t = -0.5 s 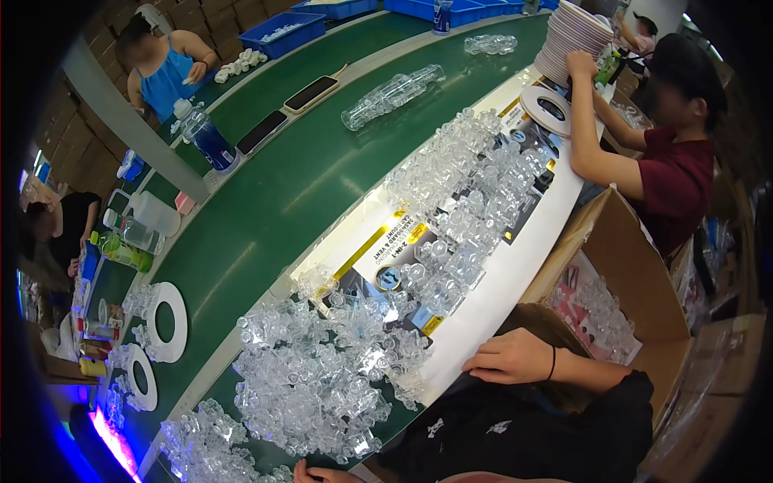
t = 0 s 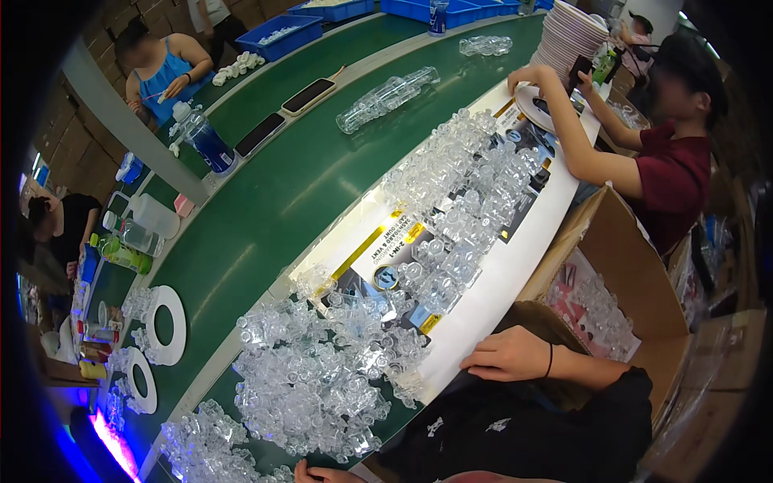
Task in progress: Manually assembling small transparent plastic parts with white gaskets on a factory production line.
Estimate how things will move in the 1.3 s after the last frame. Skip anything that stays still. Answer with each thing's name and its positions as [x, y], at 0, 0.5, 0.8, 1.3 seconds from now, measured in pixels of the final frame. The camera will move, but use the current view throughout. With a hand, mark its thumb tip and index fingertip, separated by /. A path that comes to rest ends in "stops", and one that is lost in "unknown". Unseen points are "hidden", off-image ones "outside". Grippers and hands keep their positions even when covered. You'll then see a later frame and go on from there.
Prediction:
right hand: [477, 371]/[469, 365] [477, 372]/[469, 366] [478, 372]/[469, 365] [481, 337]/[475, 332]

